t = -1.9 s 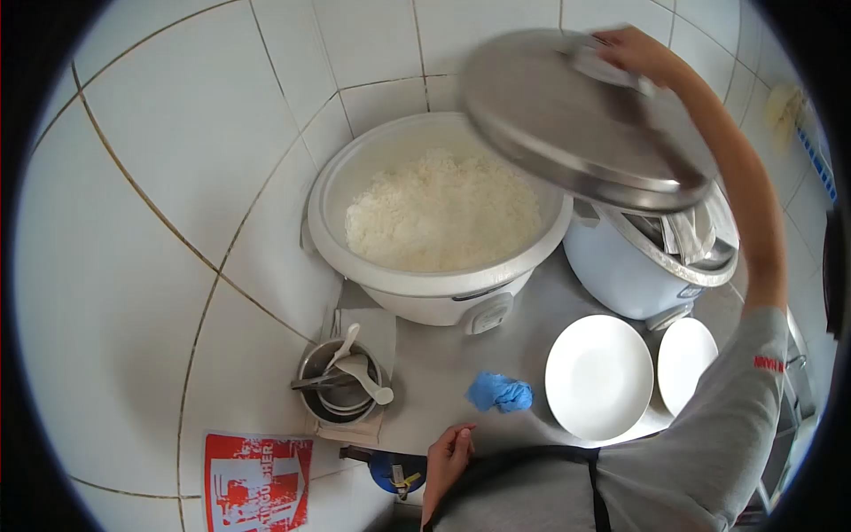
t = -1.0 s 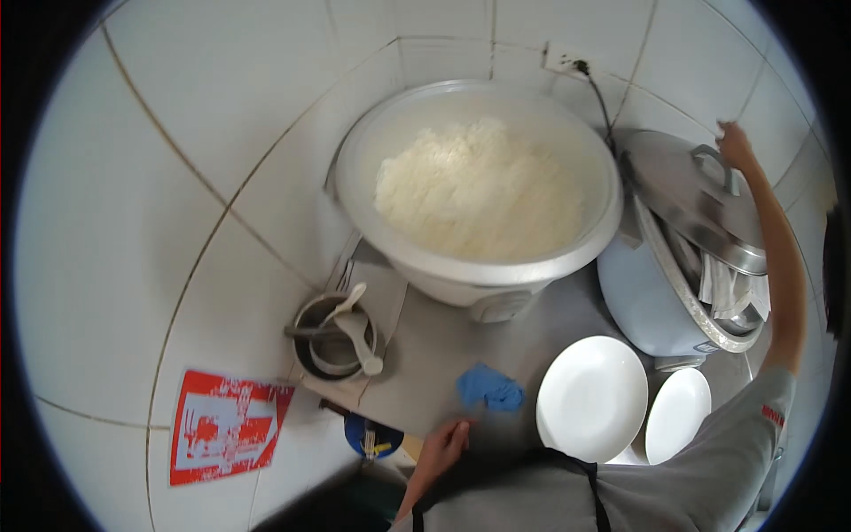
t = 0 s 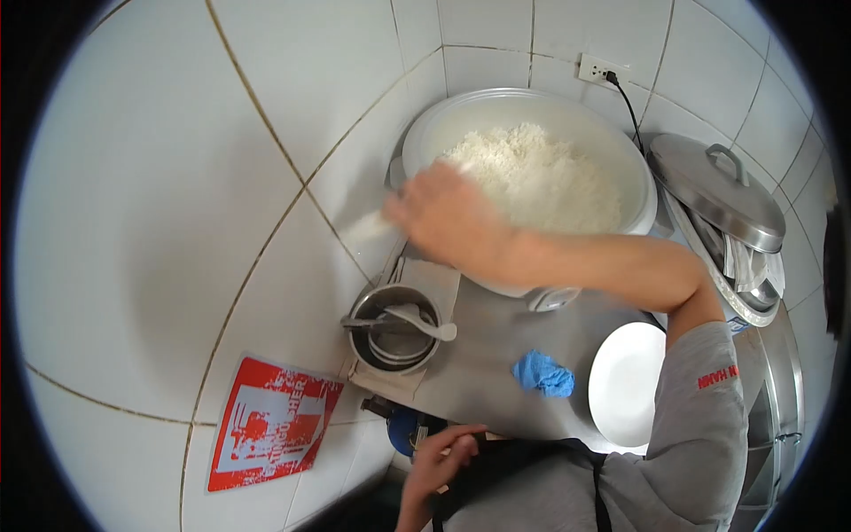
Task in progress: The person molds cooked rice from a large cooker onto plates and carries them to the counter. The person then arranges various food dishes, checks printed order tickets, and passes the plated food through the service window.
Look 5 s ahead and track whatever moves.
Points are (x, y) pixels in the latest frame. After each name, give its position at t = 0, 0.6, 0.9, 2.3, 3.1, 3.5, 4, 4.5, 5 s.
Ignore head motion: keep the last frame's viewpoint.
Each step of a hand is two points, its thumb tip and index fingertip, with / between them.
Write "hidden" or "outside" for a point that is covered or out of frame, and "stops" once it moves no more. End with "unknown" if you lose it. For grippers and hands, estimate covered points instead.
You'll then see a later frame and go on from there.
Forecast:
white plastic rice paddle: (379, 222) (514, 150) (494, 135) (553, 198) (582, 178) (598, 183) (539, 117) (545, 154) (517, 156)
left hand: (469, 439)/(480, 427) (398, 173)/(388, 181) (416, 166)/(390, 182) (416, 167)/(389, 183) (415, 170)/(390, 180) (418, 175)/(397, 181) (413, 170)/(396, 176) stops
right hand: (424, 222)/(407, 203) (536, 150)/(517, 148) (505, 127)/(491, 125) (572, 196)/(561, 196) (596, 164)/(586, 165) (612, 184)/(607, 187) (545, 108)/(539, 106) (547, 151)/(547, 151) (518, 160)/(514, 158)

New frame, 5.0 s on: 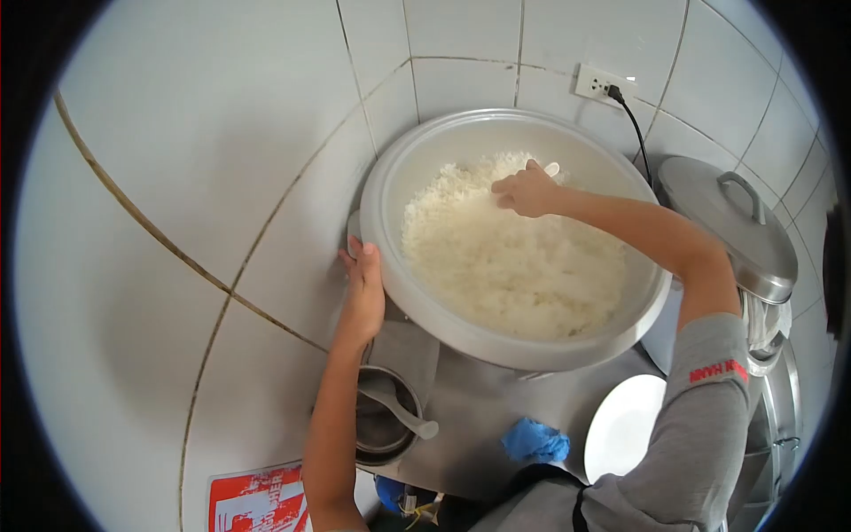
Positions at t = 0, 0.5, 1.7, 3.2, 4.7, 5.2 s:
white plastic rice paddle: (503, 194) (444, 195) (600, 266) (617, 233) (497, 184) (565, 276)
right hand: (506, 204)/(501, 200) (456, 200)/(450, 193) (606, 276)/(592, 266) (627, 249)/(619, 239) (509, 195)/(497, 190) (578, 273)/(567, 274)

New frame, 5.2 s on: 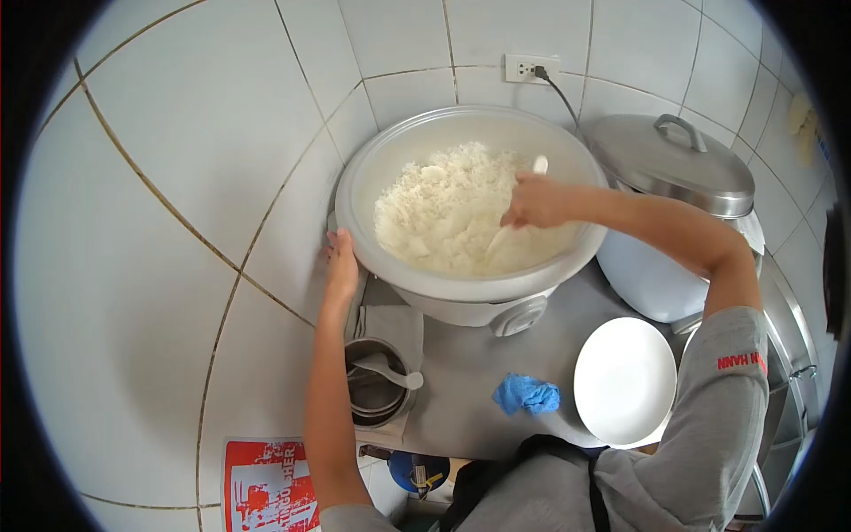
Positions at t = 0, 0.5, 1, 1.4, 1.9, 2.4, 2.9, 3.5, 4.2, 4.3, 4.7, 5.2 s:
white plastic rice paddle: (508, 229) (511, 194) (593, 144) (735, 309) (643, 351) (321, 327) (342, 308) (388, 188) (494, 213) (486, 223) (495, 235) (507, 150)
small metal rice mold cup: (374, 392) (374, 392) (374, 392) (374, 392) (369, 390) (363, 390) (350, 375) (350, 375) (354, 355) (357, 354) (340, 333) (376, 200)
left hand: (341, 235)/(330, 238) (459, 425)/(458, 400) (503, 440)/(505, 427) (529, 427)/(531, 419) (351, 394)/(333, 396) (356, 391)/(343, 391) (336, 382)/(319, 363) (343, 401)/(334, 383) (342, 373)/(354, 349) (346, 372)/(365, 351) (323, 356)/(328, 323) (370, 216)/(341, 188)
right hand: (518, 223)/(511, 228) (510, 199)/(502, 197) (610, 147)/(613, 160) (746, 341)/(735, 333) (658, 371)/(646, 360) (342, 355)/(344, 336) (352, 346)/(359, 331) (414, 208)/(419, 199) (503, 219)/(492, 214) (503, 228)/(492, 223) (519, 234)/(502, 240) (532, 154)/(511, 153)

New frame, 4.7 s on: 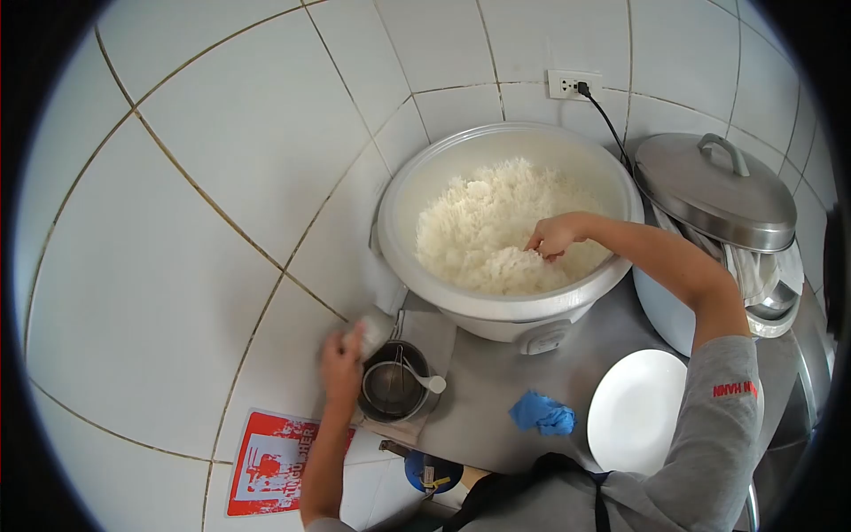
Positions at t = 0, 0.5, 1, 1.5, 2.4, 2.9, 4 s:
white plastic rice paddle: (527, 255) (540, 172) (489, 189) (481, 248) (490, 179) (487, 144) (509, 171)
small metal rice mold cup: (370, 332) (408, 217) (460, 209) (416, 217) (480, 210) (465, 203) (428, 216)
left hand: (352, 352)/(358, 323) (397, 233)/(376, 205) (451, 216)/(438, 196) (400, 231)/(395, 210) (470, 210)/(464, 202) (455, 214)/(445, 191) (416, 228)/(404, 200)
right hand: (549, 256)/(534, 260) (563, 177)/(546, 174) (513, 176)/(488, 171) (498, 245)/(486, 241) (521, 183)/(510, 167) (532, 157)/(503, 137) (534, 173)/(533, 176)

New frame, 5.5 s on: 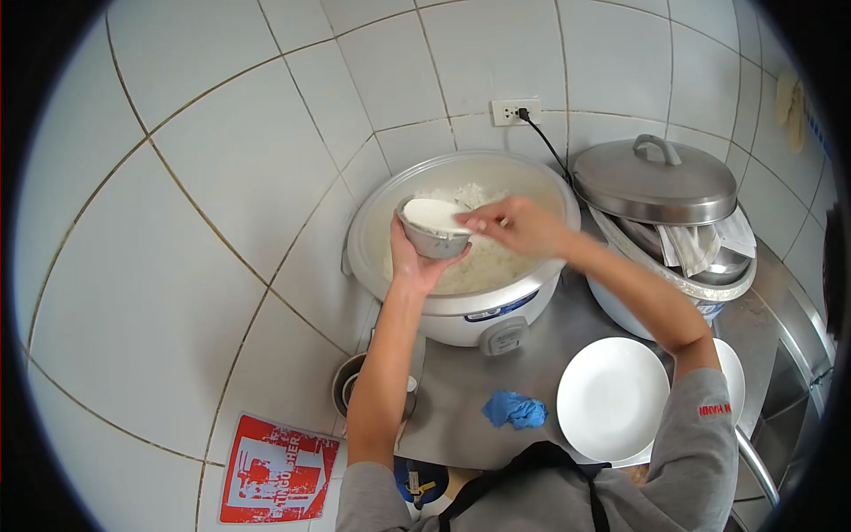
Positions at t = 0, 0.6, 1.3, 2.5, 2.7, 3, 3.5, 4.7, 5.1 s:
white plastic rice paddle: (445, 217) (471, 181) (457, 218) (521, 222) (553, 271) (604, 266) (628, 352) (678, 393) (683, 397)
small metal rice mold cup: (436, 229) (438, 225) (433, 233) (488, 247) (520, 255) (572, 290) (583, 375) (604, 404) (612, 410)
left hand: (398, 211)/(437, 202) (401, 211)/(440, 200) (398, 226)/(424, 207) (455, 235)/(484, 213) (477, 245)/(515, 224) (532, 284)/(561, 255) (558, 366)/(585, 348) (615, 398)/(606, 376) (609, 437)/(613, 415)
right hand: (473, 224)/(463, 217) (484, 188)/(479, 198) (478, 227)/(470, 221) (549, 228)/(539, 219) (593, 282)/(572, 266) (622, 297)/(611, 276) (654, 359)/(639, 352) (692, 404)/(682, 400) (697, 412)/(687, 407)

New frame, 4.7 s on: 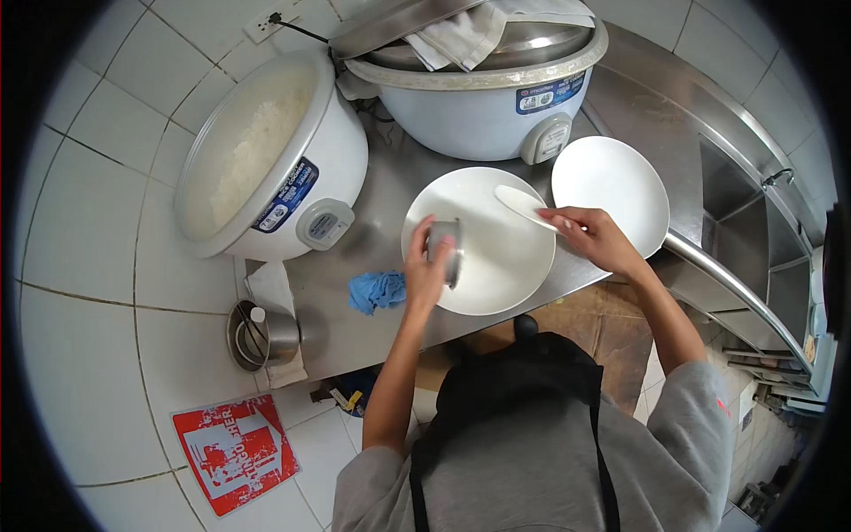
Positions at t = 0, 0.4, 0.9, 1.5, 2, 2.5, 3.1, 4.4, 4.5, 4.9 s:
white plastic rice paddle: (531, 209) (547, 212) (533, 192) (455, 272) (290, 262) (237, 142) (282, 163) (283, 136) (291, 139) (255, 183)
small metal rice mold cup: (444, 251) (473, 253) (472, 248) (377, 323) (354, 292) (194, 327) (153, 243) (176, 196) (174, 201) (184, 201)
round metal mold insert disc: hidden hidden hidden (463, 246) (340, 297) (195, 328) (153, 248) hidden hidden hidden
left hand: (451, 240)/(435, 219) (486, 285)/(476, 258) (483, 271)/(474, 260) (377, 338)/(361, 332) (339, 324)/(334, 297) (181, 353)/(189, 330) (145, 264)/(140, 251) (167, 210)/(163, 198) (165, 216)/(162, 203) (172, 214)/(175, 208)
right hand: (558, 219)/(545, 216) (575, 227)/(562, 223) (544, 221)/(542, 200) (492, 271)/(484, 256) (319, 278)/(325, 259) (243, 138)/(234, 142) (289, 158)/(283, 164) (293, 123)/(289, 126) (295, 130)/(292, 131) (261, 180)/(260, 183)

